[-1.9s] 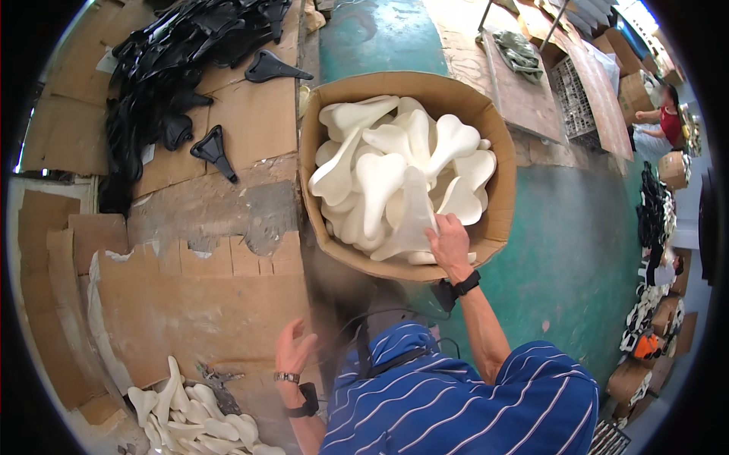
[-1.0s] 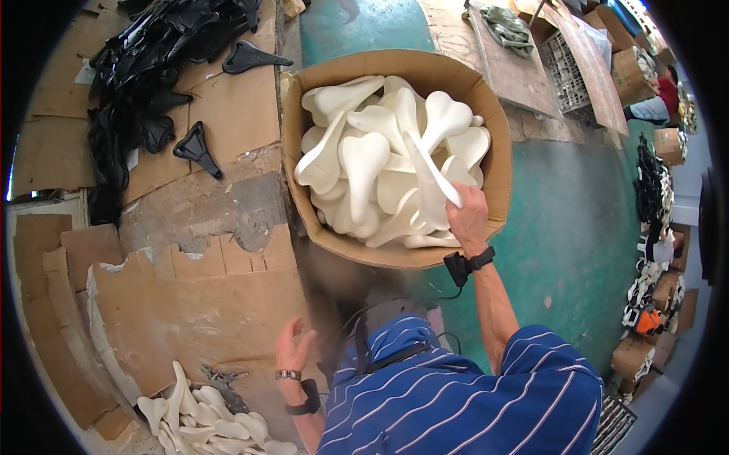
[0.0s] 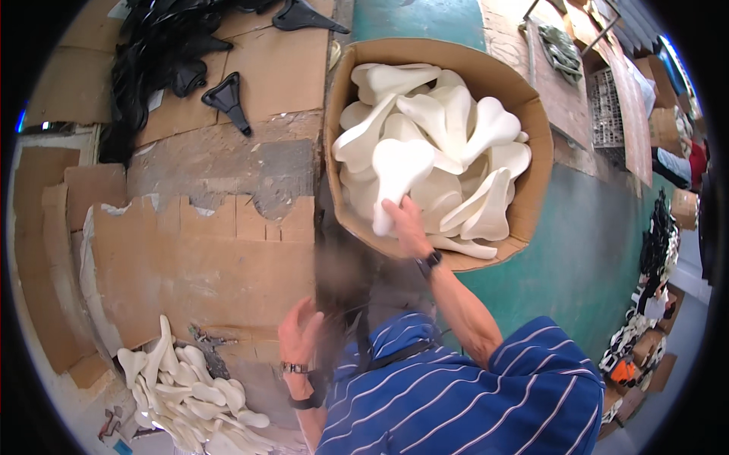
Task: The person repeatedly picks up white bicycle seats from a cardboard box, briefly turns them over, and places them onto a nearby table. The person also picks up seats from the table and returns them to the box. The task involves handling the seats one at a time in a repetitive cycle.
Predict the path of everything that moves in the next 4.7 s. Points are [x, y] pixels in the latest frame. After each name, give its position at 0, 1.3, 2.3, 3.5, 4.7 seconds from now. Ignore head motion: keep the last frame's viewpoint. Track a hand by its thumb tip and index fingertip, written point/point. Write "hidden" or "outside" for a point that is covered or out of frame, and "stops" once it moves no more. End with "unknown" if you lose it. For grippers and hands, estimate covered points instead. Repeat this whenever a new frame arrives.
white foam bicycle seat: [398, 174] [216, 340] [237, 421] [300, 452] outside
left hand: [318, 315]/[308, 298] [259, 346]/[254, 336] [253, 419]/[249, 409] [309, 439]/[313, 433] [324, 448]/[331, 448]
right hand: [384, 202]/[380, 200] [291, 349]/[276, 334] [260, 419]/[261, 410] [284, 417]/[278, 414] [291, 418]/[287, 416]

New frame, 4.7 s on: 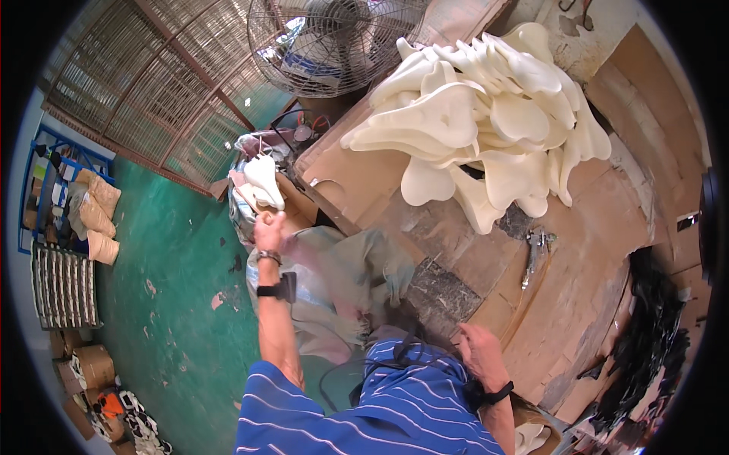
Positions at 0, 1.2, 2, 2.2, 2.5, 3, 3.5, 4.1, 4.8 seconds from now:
large bunch of white foam seats: [526, 119] [526, 119] [526, 119] [533, 141] [520, 137] [534, 155] [542, 212] [525, 287] [569, 341]
left hand: [289, 211]/[276, 211] [501, 137]/[481, 139] [494, 132]/[485, 133] [495, 132]/[486, 135] [493, 140]/[484, 142] [498, 150]/[494, 151] [506, 210]/[502, 208] [503, 308]/[501, 296] [540, 365]/[543, 347]
right hand: [465, 339]/[464, 327] [506, 361]/[507, 353] [558, 258]/[551, 253] [559, 213]/[547, 216] [546, 183]/[538, 183] [551, 217]/[551, 214] [548, 295]/[554, 289] [515, 364]/[523, 358] [537, 391]/[540, 380]

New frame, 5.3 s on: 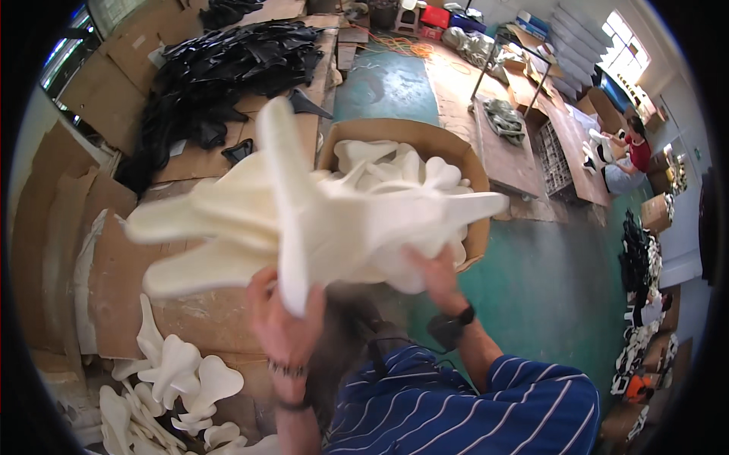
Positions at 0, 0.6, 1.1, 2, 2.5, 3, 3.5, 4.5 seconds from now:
large bunch of white foam seats: [308, 222] [410, 223] [390, 217] hidden hidden hidden hidden hidden
small stack of white foam seats: hidden hidden hidden [174, 377] [181, 374] [188, 387] [192, 385] [206, 396]
small stack of white foam seats: hidden hidden hidden [247, 454] [243, 441] [234, 431] outside [257, 441]
left hand: [315, 293]/[294, 278] [312, 333]/[304, 323] [248, 406]/[241, 404] outside [228, 442]/[230, 448] [225, 427]/[222, 433] outside [251, 447]/[240, 453]
right hand: [402, 250]/[409, 230] [390, 261]/[388, 253] [399, 239]/[405, 220] [180, 375]/[158, 357] [185, 379]/[172, 362] [182, 388]/[175, 376] [189, 397]/[170, 381] [224, 411]/[207, 414]

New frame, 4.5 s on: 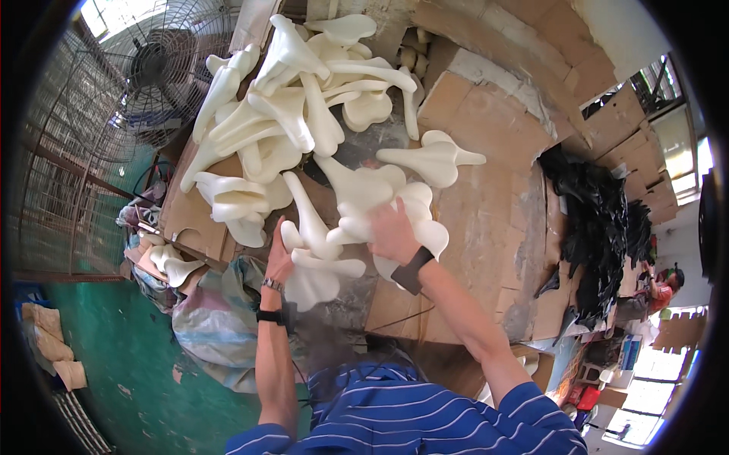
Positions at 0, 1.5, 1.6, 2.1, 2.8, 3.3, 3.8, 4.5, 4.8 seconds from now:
small stack of white foam seats: [404, 233] [452, 270] [467, 276] [410, 261] [413, 271] [429, 304] [490, 341] [565, 420] [516, 412]
small stack of white foam seats: [313, 259] [340, 242] [316, 248] [308, 309] [312, 318] [288, 294] [339, 274] [456, 278] [470, 290]
left hand: [304, 248]/[287, 220] [365, 228]/[357, 205] [320, 228]/[314, 208] [336, 298]/[329, 275] [343, 318]/[343, 291] [309, 294]/[298, 263] [385, 282]/[378, 243] [512, 299]/[515, 252] [517, 315]/[529, 274]
right hand: [375, 243]/[373, 217] [452, 267]/[453, 240] [469, 269]/[469, 248] [405, 267]/[419, 238] [399, 267]/[412, 244] [409, 297]/[421, 280] [469, 348]/[489, 332] [550, 420]/[560, 423] [502, 410]/[513, 405]

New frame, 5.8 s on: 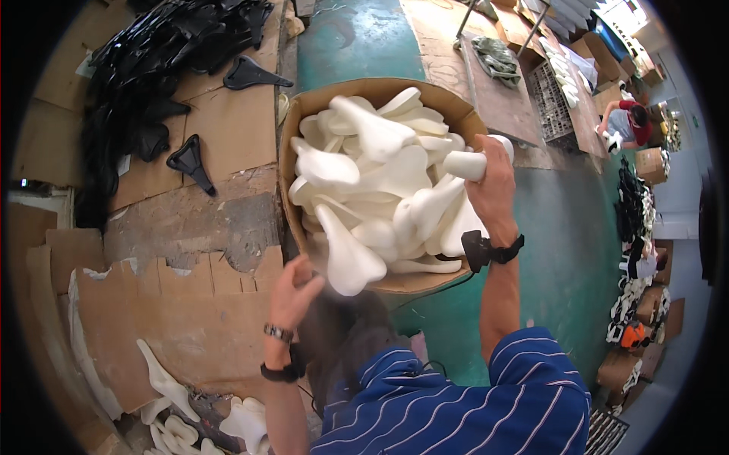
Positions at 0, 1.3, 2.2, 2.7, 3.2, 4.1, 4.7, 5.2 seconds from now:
white foam bicycle seat: [478, 159] [410, 191] [353, 229] hidden hidden hidden hidden hidden
white foam bicycle seat: [245, 421] [245, 421] [245, 421] [248, 418] [231, 439] [227, 411] [269, 389] [427, 253]
white foam bicycle seat: hidden [254, 402] [254, 402] [272, 397] [269, 411] [276, 413] [271, 358] [436, 228]
left hand: [318, 281]/[302, 258] [284, 393]/[273, 385] [275, 428]/[274, 430] [241, 421]/[245, 418] [252, 438]/[249, 432] [251, 436]/[247, 427] [243, 376]/[234, 360] [255, 389]/[249, 378]
right hand: [471, 172]/[477, 140] [425, 188]/[429, 166] [344, 260]/[340, 238] [270, 415]/[240, 403] [270, 452]/[236, 426] [255, 390]/[246, 373] [307, 393]/[288, 355] [425, 269]/[442, 244]

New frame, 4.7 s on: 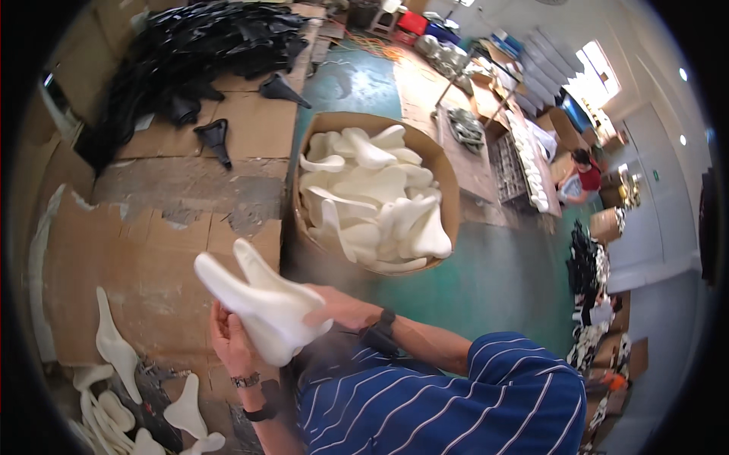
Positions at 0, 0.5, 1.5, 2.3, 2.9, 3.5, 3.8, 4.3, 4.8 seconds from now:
white foam bicycle seat: [279, 293] [410, 219] hidden hidden hidden hidden [414, 231] hidden hidden
white foam bicycle seat: [257, 312] [409, 229] hidden hidden hidden hidden [396, 251] hidden hidden
white foam bicycle seat: [205, 445] [205, 445] [217, 438] [129, 368] [142, 386] [198, 395] [231, 367] [356, 214] [337, 231]
white foam bicycle seat: [187, 409] [187, 409] [194, 411] [90, 322] [107, 339] [171, 310] [297, 251] [464, 173] [454, 189]
pair of white foam seats: [115, 345] [115, 345] [115, 345] [115, 345] [128, 362] [186, 358] [271, 307] [411, 174] [396, 181]
white foam bicycle seat: [93, 373] [93, 373] [93, 373] [93, 373] [97, 385] [110, 353] [145, 291] [321, 124] [348, 149]
left hand: [228, 318]/[219, 304] [227, 353]/[221, 343] [196, 444]/[207, 443] [97, 366]/[106, 379] [112, 382]/[122, 379] [155, 381]/[153, 368] [201, 349]/[197, 335] [359, 178]/[351, 175] [337, 228]/[331, 224]
right hand: [306, 321]/[286, 292] [401, 254]/[415, 236] [203, 387]/[187, 386] [106, 346]/[105, 332] [129, 364]/[126, 354] [198, 359]/[192, 345] [300, 304]/[294, 290] [446, 187]/[438, 181] [442, 204]/[446, 204]

